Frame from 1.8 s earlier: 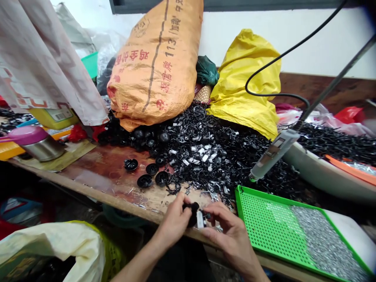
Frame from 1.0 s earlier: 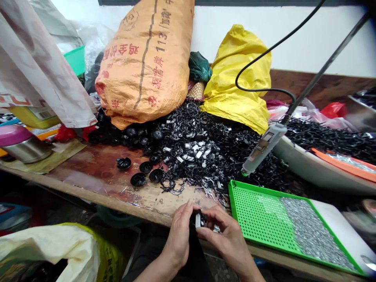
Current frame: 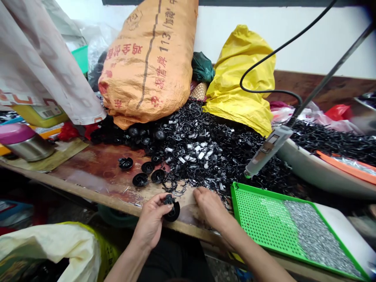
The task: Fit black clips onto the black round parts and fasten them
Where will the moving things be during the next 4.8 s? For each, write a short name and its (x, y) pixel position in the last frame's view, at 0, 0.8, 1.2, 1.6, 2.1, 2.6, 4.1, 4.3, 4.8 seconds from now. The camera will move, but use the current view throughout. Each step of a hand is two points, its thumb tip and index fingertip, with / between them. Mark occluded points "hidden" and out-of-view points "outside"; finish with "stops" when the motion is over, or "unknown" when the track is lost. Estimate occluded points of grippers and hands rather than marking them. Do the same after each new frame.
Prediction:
black round plastic shell: (172, 210) (182, 210) (195, 214) (197, 218) stops
small white gearbox insert: (169, 201) (180, 200) (194, 204) (196, 211) (196, 210) (191, 208) hidden hidden (191, 208)
thin black leg-shaped clip: hidden hidden hidden hidden hidden hidden hidden (210, 164) (213, 178)
left hand: (173, 204)/(172, 195) (185, 204)/(184, 194) (197, 211)/(196, 201) (201, 221)/(201, 211) (203, 218)/(203, 211) (195, 214)/(196, 208) (195, 216)/(198, 210) (195, 216)/(197, 209) (197, 213)/(195, 205)
right hand: (202, 200)/(196, 201) (203, 199)/(200, 203) (199, 211)/(196, 201) (197, 227)/(197, 217) (207, 226)/(197, 214) (206, 172)/(201, 170) (204, 172)/(198, 174) (208, 166)/(204, 166) (213, 175)/(215, 176)

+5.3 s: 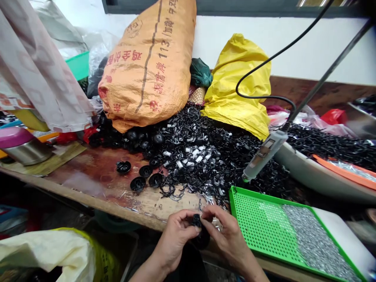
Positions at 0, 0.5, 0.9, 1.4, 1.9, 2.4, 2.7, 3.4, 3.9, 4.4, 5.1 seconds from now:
black round plastic shell: (199, 233) (200, 245) (171, 224) (164, 208) (176, 214) (178, 216) (185, 218) (189, 220) (192, 225) (191, 222) (183, 216)
small white gearbox insert: (196, 220) (181, 215) (169, 212) (159, 200) (171, 205) (173, 205) (180, 206) (186, 208) (188, 209) (189, 209) hidden
thin black leg-shaped clip: (200, 217) (198, 230) (160, 209) (154, 199) (164, 204) (165, 204) (172, 203) hidden hidden hidden hidden
thin black leg-shaped clip: hidden hidden hidden hidden hidden (203, 188) (195, 216) (193, 212) (194, 218) (193, 216) (188, 215)
left hand: (203, 231)/(203, 219) (203, 244)/(206, 238) (171, 217)/(168, 209) (164, 202)/(159, 197) (175, 208)/(171, 201) (178, 210)/(174, 201) (186, 212)/(183, 205) (189, 212)/(189, 205) (193, 219)/(192, 210) (193, 216)/(196, 207) (183, 212)/(186, 203)
right hand: (205, 220)/(203, 219) (206, 231)/(210, 233) (183, 210)/(183, 213) (183, 198)/(177, 194) (205, 175)/(203, 175) (205, 189)/(204, 190) (199, 226)/(189, 214) (206, 219)/(194, 215) (209, 232)/(195, 225) (201, 233)/(193, 226) (216, 166)/(215, 160)

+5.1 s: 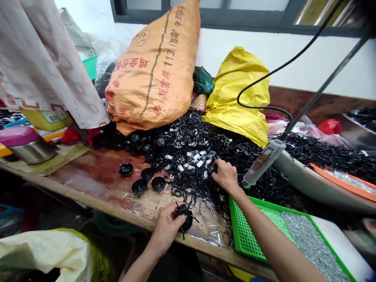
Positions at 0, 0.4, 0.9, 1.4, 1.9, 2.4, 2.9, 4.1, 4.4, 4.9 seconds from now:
black round plastic shell: (184, 219) (185, 218) (177, 209) (179, 214) (192, 223) (195, 222) (194, 223) (210, 217) (236, 247) (239, 252)
black plastic cover piece: (214, 167) (218, 167) (201, 225) (198, 223) (192, 218) (194, 216) (194, 220) (209, 211) (234, 238) (237, 241)
gray electric screwdriver: (264, 162) (264, 162) (264, 162) (264, 162) (264, 162) (264, 162) (264, 162) (264, 162) (278, 164) (308, 184)
left hand: (185, 215)/(187, 206) (186, 215)/(188, 206) (176, 203)/(174, 196) (179, 208)/(179, 201) (196, 221)/(199, 210) (201, 227)/(203, 212) (201, 228)/(207, 212) (214, 221)/(211, 206) (236, 250)/(235, 231) (244, 253)/(241, 234)
right hand: (217, 171)/(216, 164) (220, 169)/(217, 167) (209, 225)/(198, 228) (203, 231)/(197, 222) (192, 234)/(193, 208) (195, 229)/(196, 210) (202, 220)/(204, 204) (258, 182)/(274, 168) (257, 174)/(267, 162) (280, 182)/(289, 174)

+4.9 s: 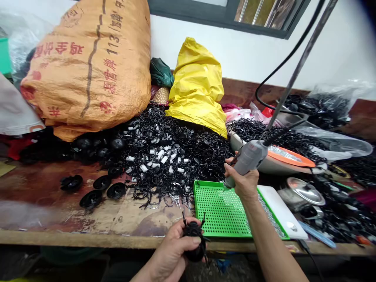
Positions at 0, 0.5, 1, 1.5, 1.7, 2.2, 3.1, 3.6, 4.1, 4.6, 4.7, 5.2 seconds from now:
black round plastic shell: (194, 242) (193, 242) (188, 237) (186, 234) (187, 235) (187, 236) (192, 237) (192, 237) (193, 238) (188, 241) (185, 237) (182, 242)
black plastic cover piece: (193, 231) (192, 231) (186, 226) (184, 223) (185, 223) (185, 225) hidden hidden hidden (187, 241) (185, 234) (180, 229)
gray electric screwdriver: (246, 163) (244, 165) (255, 163) (256, 185) (252, 187) (255, 193) (257, 195) (260, 197) (261, 197) (267, 197) (270, 197) (261, 203)
left hand: (198, 241)/(197, 223) (198, 240)/(195, 225) (191, 233)/(189, 219) (191, 229)/(188, 218) (191, 230)/(188, 219) (193, 231)/(190, 221) (184, 248)/(198, 222) (183, 249)/(198, 223) (184, 249)/(199, 225) (188, 250)/(200, 230) (190, 246)/(196, 232) (191, 234)/(190, 224)
right hand: (227, 166)/(234, 157) (227, 166)/(235, 157) (231, 166)/(244, 153) (225, 194)/(234, 170) (222, 196)/(232, 171) (221, 200)/(231, 175) (214, 200)/(228, 174) (216, 202)/(231, 176) (217, 202)/(232, 177) (224, 199)/(241, 173) (230, 200)/(249, 173) (216, 210)/(231, 181)

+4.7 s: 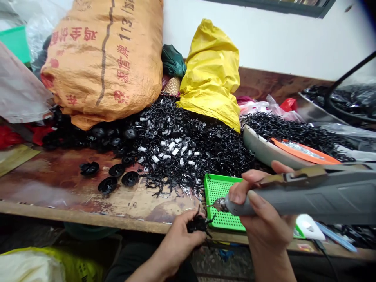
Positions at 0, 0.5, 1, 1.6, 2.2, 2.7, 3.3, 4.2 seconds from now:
black round plastic shell: (198, 226) (196, 230) (198, 232) (208, 246) (206, 243) (203, 233) (203, 235) (208, 245)
black plastic cover piece: (198, 223) (194, 218) (196, 220) (207, 234) (206, 230) (201, 221) (201, 223) (208, 232)
gray electric screwdriver: (308, 193) (295, 199) (297, 201) (286, 172) (279, 172) (316, 183) (296, 199) (315, 203)
left hand: (203, 235)/(209, 222) (205, 224)/(203, 214) (207, 228)/(206, 219) (214, 246)/(214, 229) (213, 243)/(213, 227) (210, 229)/(208, 217) (212, 232)/(211, 220) (215, 243)/(216, 229)
right hand: (255, 194)/(278, 167) (237, 202)/(254, 175) (241, 205)/(256, 178) (255, 175)/(268, 161) (252, 172)/(266, 160) (278, 186)/(291, 161) (244, 204)/(256, 177) (263, 221)/(267, 193)

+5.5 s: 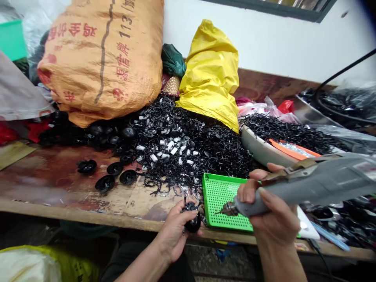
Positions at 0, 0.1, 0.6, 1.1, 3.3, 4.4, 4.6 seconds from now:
black round plastic shell: (192, 219) (191, 219) (188, 218) (191, 227) hidden hidden hidden
black plastic cover piece: (190, 208) (190, 207) (186, 207) (190, 216) hidden hidden hidden
gray electric screwdriver: (308, 186) (297, 188) (273, 195) (265, 212) (219, 144) stops
left hand: (198, 212)/(195, 203) (197, 211)/(194, 203) (195, 211)/(194, 203) (200, 227)/(199, 214) (105, 132)/(99, 129) (125, 135)/(125, 132) (125, 139)/(122, 138)
right hand: (264, 190)/(275, 168) (254, 197)/(263, 173) (225, 203)/(234, 177) (217, 230)/(225, 209) (199, 182)/(203, 169) (200, 183)/(201, 175) (201, 183)/(202, 175)

